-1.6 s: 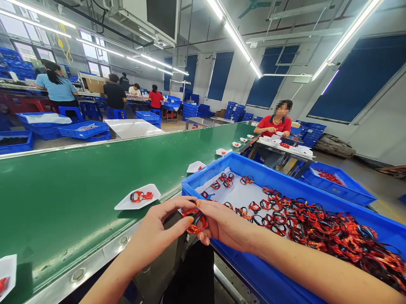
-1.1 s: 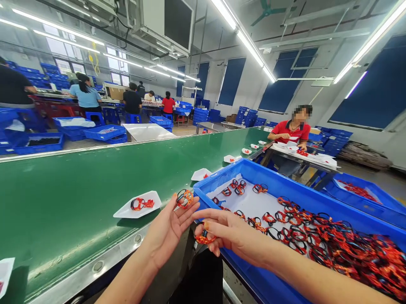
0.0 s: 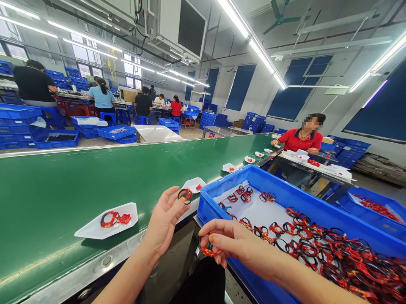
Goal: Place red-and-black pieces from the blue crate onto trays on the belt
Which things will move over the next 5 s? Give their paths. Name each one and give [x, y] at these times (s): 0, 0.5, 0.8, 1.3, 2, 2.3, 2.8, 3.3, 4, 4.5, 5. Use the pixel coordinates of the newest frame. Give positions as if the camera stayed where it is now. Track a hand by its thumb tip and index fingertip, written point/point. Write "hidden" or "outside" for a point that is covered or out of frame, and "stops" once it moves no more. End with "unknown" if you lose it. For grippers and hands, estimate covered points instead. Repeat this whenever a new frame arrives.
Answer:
red-and-black looped piece: [185, 196] [179, 185] [174, 190] [162, 205] [162, 205] [162, 205] [162, 205] [162, 205] [162, 205] hidden hidden
red-and-black looped piece: [211, 249] [209, 253] [215, 231] [213, 218] [204, 211] [201, 210] [198, 216] [198, 178] [60, 255] stops
red-and-black looped piece: hidden hidden hidden hidden hidden hidden hidden hidden hidden [246, 191] [240, 203]
left hand: [184, 197]/[179, 188] [187, 190]/[179, 175] [193, 199]/[192, 188] [207, 220]/[209, 215] [194, 214]/[198, 208] [195, 214]/[198, 209] [197, 217]/[200, 215] [198, 170]/[195, 171] [230, 202]/[231, 201] [227, 204]/[227, 197] [236, 207]/[237, 202]
right hand: [208, 238]/[201, 238] [204, 244]/[200, 242] [216, 218]/[204, 218] [220, 206]/[206, 219] [217, 211]/[208, 220] [218, 215]/[205, 216] [212, 229]/[198, 221] [209, 274]/[194, 256] [230, 221]/[230, 209] [247, 189]/[240, 191] [240, 186]/[233, 209]

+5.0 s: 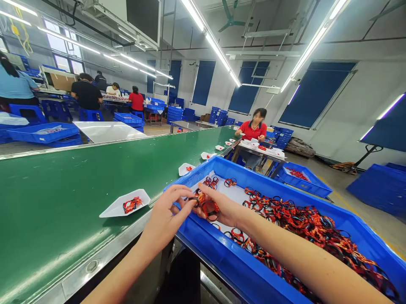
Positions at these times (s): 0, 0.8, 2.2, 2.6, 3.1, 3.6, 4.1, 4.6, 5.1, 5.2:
red-and-black looped piece: [200, 198] [155, 202] [92, 232] stops
red-and-black looped piece: [211, 211] [189, 248] [194, 237] [183, 225] [154, 212] [147, 217] [147, 179] [159, 182] stops
left hand: [196, 204]/[196, 199] [150, 205]/[153, 202] [166, 220]/[163, 209] [178, 234]/[171, 232] [149, 212]/[154, 211] [159, 214]/[164, 215] [147, 180]/[151, 182] [164, 174]/[165, 174] [162, 212]/[165, 215] [162, 213]/[165, 217]
right hand: [199, 181]/[194, 207] [176, 213]/[161, 240] [185, 198]/[166, 219] [189, 194]/[169, 218] [183, 201]/[159, 229] [182, 202]/[159, 231] [164, 236]/[154, 266] [181, 215]/[174, 228] unknown

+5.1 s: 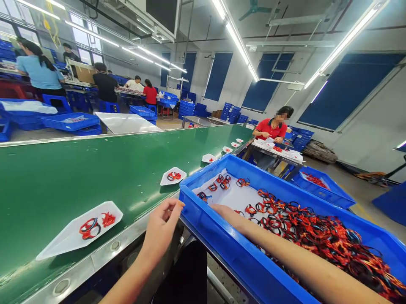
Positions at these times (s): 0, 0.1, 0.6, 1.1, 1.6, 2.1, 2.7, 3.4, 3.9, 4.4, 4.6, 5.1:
red-and-black looped piece: hidden hidden [221, 177] [228, 176] [210, 195] [203, 200] [196, 202] [165, 177] [161, 186] stops
red-and-black looped piece: hidden hidden hidden hidden hidden hidden hidden hidden [187, 216] [195, 204] [204, 199] [203, 200]
red-and-black looped piece: hidden hidden [233, 181] [210, 193] [189, 207] [181, 218] [182, 228] [181, 229] [180, 229] [183, 222] [180, 224] [175, 212]
left hand: [181, 204]/[183, 208] [181, 205]/[183, 210] [213, 171]/[232, 180] [209, 173]/[217, 178] [209, 201]/[207, 201] [200, 212]/[201, 212] [191, 210]/[194, 207] [176, 173]/[176, 174] [183, 191]/[196, 190] [189, 195]/[197, 198] [188, 199]/[194, 198] [199, 203]/[197, 201]

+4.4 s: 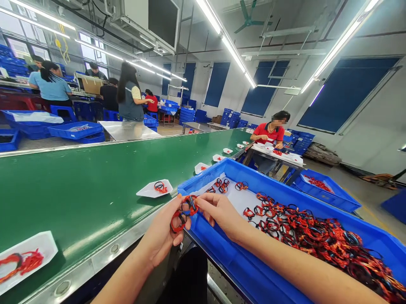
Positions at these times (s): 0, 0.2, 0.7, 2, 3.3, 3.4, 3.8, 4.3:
red-and-black looped piece: [189, 204] [197, 199] [195, 200] [191, 199] hidden hidden [151, 204] [151, 204]
red-and-black looped piece: [178, 222] [177, 224] [171, 211] [168, 212] [159, 198] [164, 203] [179, 206] [188, 201]
left hand: [183, 196]/[192, 199] [183, 200]/[189, 200] [192, 203]/[191, 202] [186, 205]/[184, 195] [157, 177]/[170, 184] [157, 178]/[176, 186] [169, 187]/[193, 194] [177, 194]/[191, 198]
right hand: [195, 199]/[197, 210] [199, 194]/[200, 207] [200, 191]/[199, 207] [193, 205]/[190, 190] [191, 216]/[183, 204] [189, 220]/[183, 204] [186, 222]/[184, 217] [197, 198]/[201, 209]

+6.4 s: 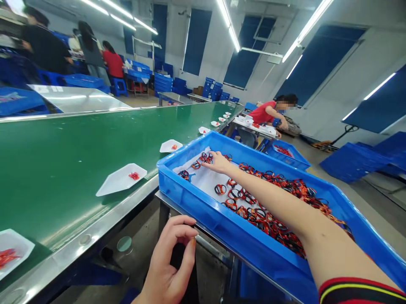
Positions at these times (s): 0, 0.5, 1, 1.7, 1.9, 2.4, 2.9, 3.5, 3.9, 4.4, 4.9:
red-and-black looped piece: hidden hidden outside [26, 223] [23, 223] outside outside hidden hidden hidden hidden
red-and-black looped piece: hidden hidden hidden outside outside outside outside outside outside [13, 301] [14, 302]
left hand: [192, 246]/[198, 239] [159, 240]/[165, 238] [67, 219]/[59, 184] [41, 217]/[58, 208] [39, 218]/[50, 210] outside outside [65, 267]/[75, 264] outside outside [2, 274]/[10, 251]
right hand: [203, 164]/[209, 153] [202, 158]/[204, 157] [63, 194]/[71, 225] [43, 229]/[38, 262] [45, 238]/[38, 266] [39, 258]/[48, 263] [43, 249]/[46, 256] [37, 251]/[39, 259] [41, 236]/[48, 244] [47, 240]/[50, 251] [57, 230]/[50, 247]

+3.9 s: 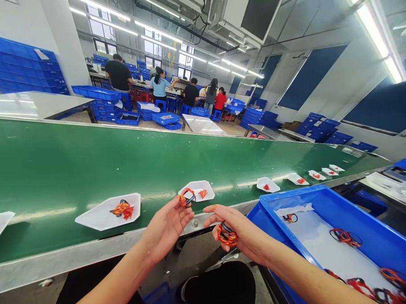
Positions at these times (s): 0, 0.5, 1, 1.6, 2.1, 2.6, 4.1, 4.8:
red-and-black looped piece: [186, 198] [185, 196] [169, 196] [169, 196] [169, 196] [169, 196] hidden hidden
red-and-black looped piece: [226, 236] [226, 239] [226, 240] [228, 225] [200, 201] [235, 186] [238, 197] [238, 197]
bunch of red-and-black pieces: hidden hidden hidden hidden hidden hidden [380, 239] outside
left hand: [182, 199]/[186, 196] [179, 194]/[183, 194] [197, 214]/[199, 204] [224, 231]/[221, 211] [193, 199]/[202, 201] [236, 188]/[228, 173] [377, 245]/[376, 214] [368, 269]/[367, 263]
right hand: [212, 206]/[204, 210] [211, 209]/[203, 215] [214, 206]/[205, 213] [222, 196]/[208, 208] [221, 197]/[206, 208] [304, 159]/[290, 159] [404, 235]/[355, 228] outside/[391, 282]

